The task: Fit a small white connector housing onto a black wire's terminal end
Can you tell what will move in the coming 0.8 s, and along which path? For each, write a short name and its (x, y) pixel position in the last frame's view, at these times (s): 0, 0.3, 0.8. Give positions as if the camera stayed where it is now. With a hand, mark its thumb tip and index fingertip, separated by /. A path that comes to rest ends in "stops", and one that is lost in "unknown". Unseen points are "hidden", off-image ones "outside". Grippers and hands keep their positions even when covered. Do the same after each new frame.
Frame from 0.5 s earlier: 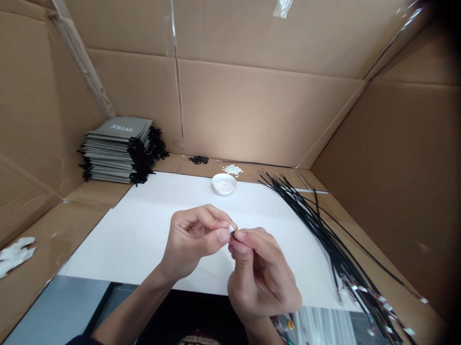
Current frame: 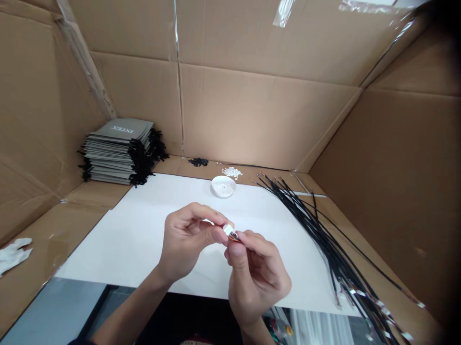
small white connector housing: (228, 230) (229, 228) (186, 184)
left hand: (232, 230)/(221, 224) (230, 227)/(222, 223) (189, 183)/(179, 182)
right hand: (235, 244)/(237, 237) (232, 246)/(233, 238) (236, 245)/(233, 246)

